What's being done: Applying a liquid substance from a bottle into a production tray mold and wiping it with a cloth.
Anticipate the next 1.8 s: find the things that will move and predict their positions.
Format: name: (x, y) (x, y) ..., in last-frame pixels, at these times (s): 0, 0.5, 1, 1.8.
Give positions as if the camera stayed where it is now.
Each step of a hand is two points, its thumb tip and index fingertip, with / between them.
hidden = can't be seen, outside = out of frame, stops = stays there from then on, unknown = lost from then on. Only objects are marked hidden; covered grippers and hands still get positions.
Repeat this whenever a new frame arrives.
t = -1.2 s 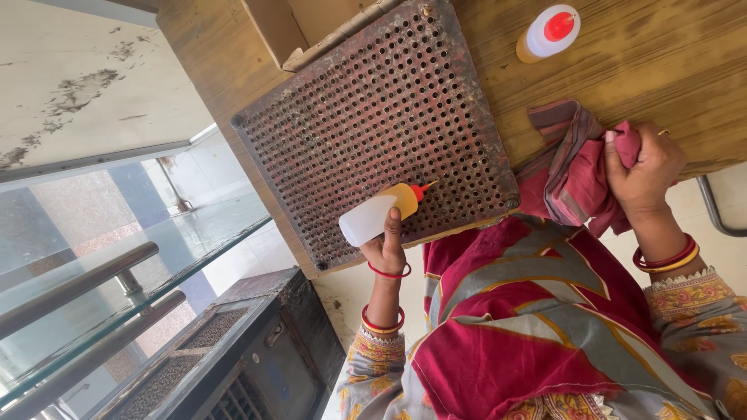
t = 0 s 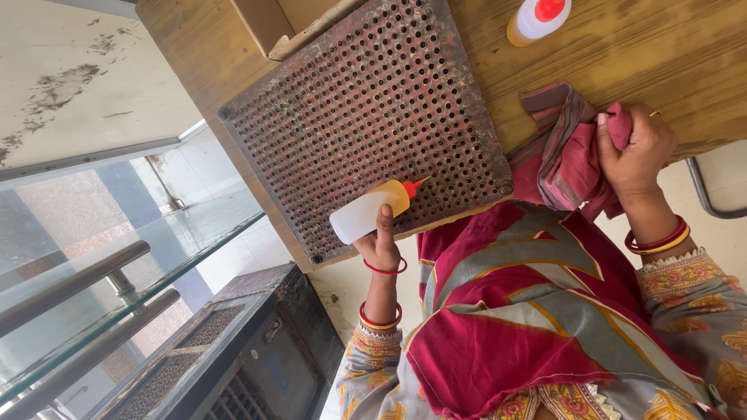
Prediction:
left hand: (383, 208)/(375, 194) (390, 208)/(381, 192) (394, 217)/(385, 201) (395, 217)/(387, 204)

